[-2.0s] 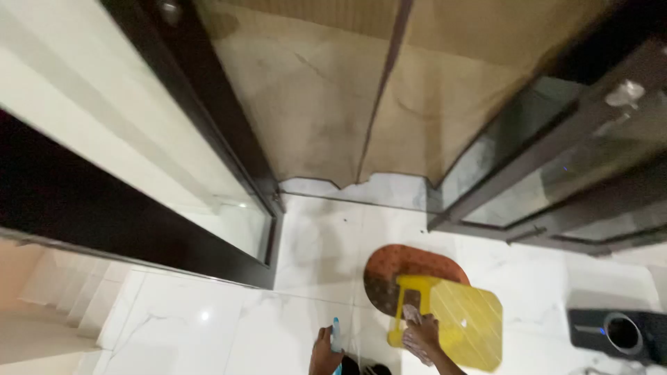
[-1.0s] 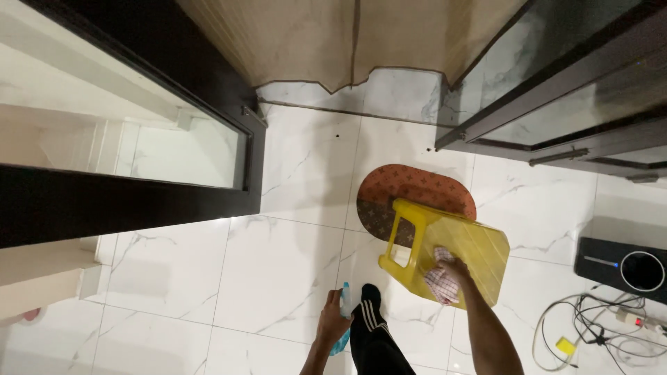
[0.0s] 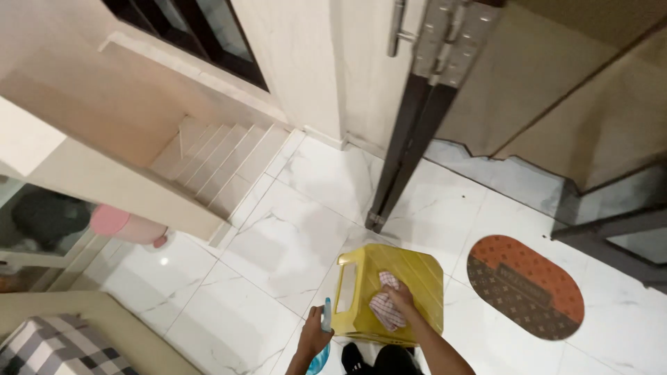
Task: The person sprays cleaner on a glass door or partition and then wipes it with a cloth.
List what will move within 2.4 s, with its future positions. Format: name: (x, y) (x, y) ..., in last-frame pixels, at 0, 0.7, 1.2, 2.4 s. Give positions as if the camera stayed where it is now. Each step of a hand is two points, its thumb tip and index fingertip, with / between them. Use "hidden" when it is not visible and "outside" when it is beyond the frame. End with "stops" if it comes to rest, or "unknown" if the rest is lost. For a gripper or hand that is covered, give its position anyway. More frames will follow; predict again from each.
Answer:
blue spray bottle: (322, 342) (259, 270) (237, 211) (267, 152)
red and white checkered cloth: (387, 305) (292, 236) (295, 210) hidden
yellow plastic stool: (392, 294) (297, 225) (310, 199) (277, 158)
left hand: (331, 329)/(325, 306) (268, 257)/(260, 240) (247, 204)/(248, 187) (273, 156)/(287, 138)
right hand: (384, 286)/(389, 282) (287, 219)/(293, 216) (293, 197)/(308, 190) unknown

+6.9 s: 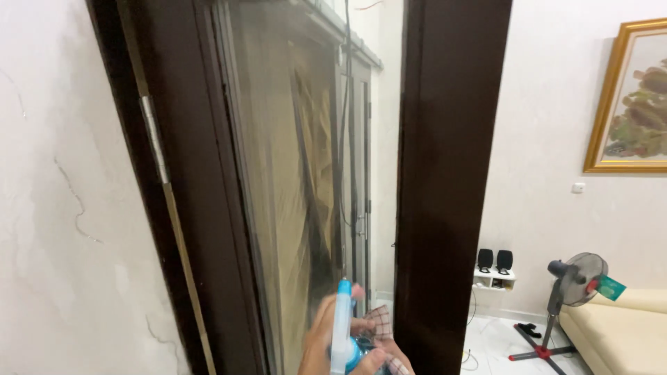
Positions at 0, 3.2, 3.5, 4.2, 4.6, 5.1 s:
blue spray bottle: (346, 342) outside (364, 321) (420, 316) (373, 324) (350, 311)
red and white checkered cloth: hidden hidden outside (568, 128) (465, 222) (489, 89)
left hand: (370, 323)/(355, 292) outside/(295, 343) (389, 324)/(371, 265) (449, 280)/(443, 267) (397, 291)/(395, 261) (371, 281)/(371, 250)

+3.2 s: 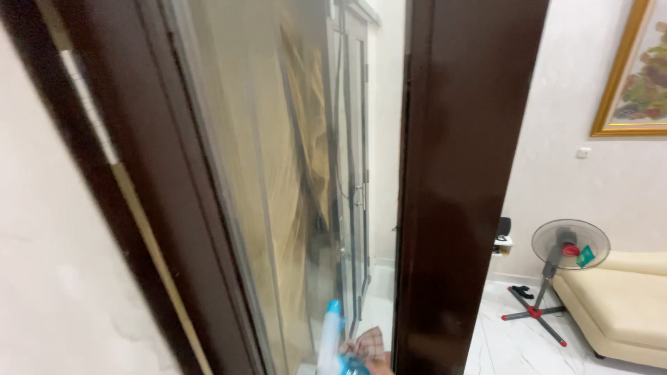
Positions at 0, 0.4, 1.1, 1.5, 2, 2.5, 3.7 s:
blue spray bottle: (340, 352) (369, 337) (434, 327) (381, 341) (353, 329) (331, 325) (281, 278)
red and white checkered cloth: hidden (408, 355) outside (496, 216) (563, 40) (511, 107) (510, 194)
left hand: (323, 366)/(298, 316) (399, 344)/(378, 267) (472, 290)/(465, 270) (409, 306)/(407, 266) (378, 297)/(378, 255) (363, 302)/(364, 216) (315, 227)/(312, 151)

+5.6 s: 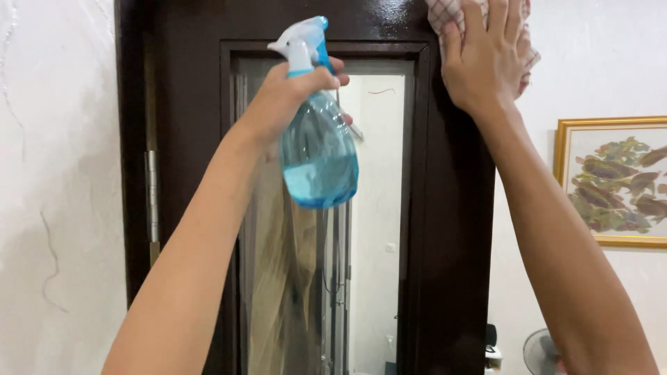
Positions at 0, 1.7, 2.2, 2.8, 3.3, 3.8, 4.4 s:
blue spray bottle: (315, 130) (157, 200) (153, 218) (147, 218) (152, 224) (168, 239) (156, 218)
red and white checkered cloth: (483, 29) (489, 45) (234, 26) (224, 59) (361, 38) (388, 46) (265, 228)
left hand: (334, 87)/(340, 74) (174, 153)/(183, 140) (170, 169)/(177, 152) (166, 170)/(174, 153) (171, 173)/(180, 158) (188, 189)/(195, 177) (177, 169)/(186, 159)
right hand: (448, 25)/(462, 4) (427, 18)/(433, 33) (200, 30)/(189, 1) (192, 82)/(181, 58) (292, 18)/(302, 23) (309, 18)/(324, 37) (242, 263)/(225, 242)

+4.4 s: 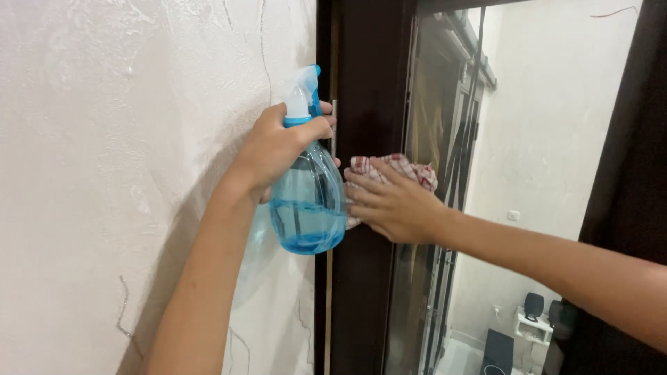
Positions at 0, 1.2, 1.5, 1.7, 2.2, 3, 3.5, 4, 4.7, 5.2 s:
blue spray bottle: (306, 175) (310, 173) (338, 190) (341, 196) (341, 196) (343, 194) (341, 199) (340, 196) stops
red and white checkered cloth: (390, 185) (405, 207) (477, 61) (458, 151) (468, 81) (446, 76) (437, 171) (453, 84) (562, 238) (580, 39)
left hand: (329, 126)/(331, 114) (333, 129)/(330, 114) (365, 146)/(362, 132) (371, 153)/(368, 139) (371, 159)/(365, 145) (372, 156)/(368, 141) (368, 159)/(365, 145) (369, 161)/(366, 144) (372, 154)/(369, 140) (369, 151)/(361, 132)
right hand: (366, 218)/(349, 196) (382, 240)/(359, 209) (422, 109)/(416, 76) (416, 192)/(408, 161) (421, 113)/(420, 92) (429, 94)/(428, 57) (411, 200)/(414, 157) (485, 55)/(495, 83) (525, 255)/(545, 209) (514, 38)/(549, 2)

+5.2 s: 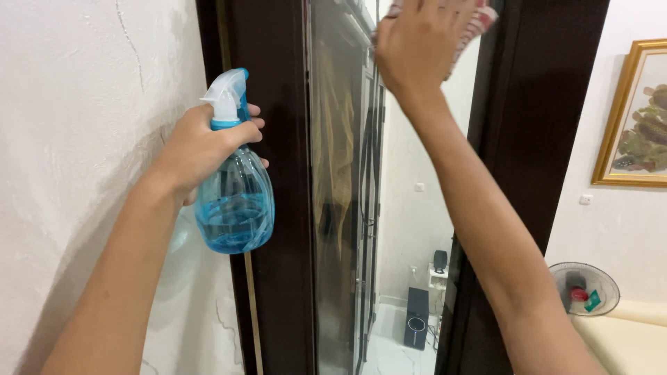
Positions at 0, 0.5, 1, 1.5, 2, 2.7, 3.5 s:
blue spray bottle: (233, 175) (231, 175) (306, 232) (320, 336) outside outside outside
red and white checkered cloth: (443, 23) (419, 15) (419, 256) (382, 206) (344, 155) (395, 102) (434, 102)
left hand: (256, 132)/(251, 113) (258, 132)/(256, 112) (338, 194)/(340, 175) (338, 301)/(338, 276) (289, 338)/(287, 307) (316, 345)/(313, 312) (364, 341)/(363, 311)
right hand: (392, 20)/outside (420, 28)/(420, 14) (399, 274)/(392, 242) unknown

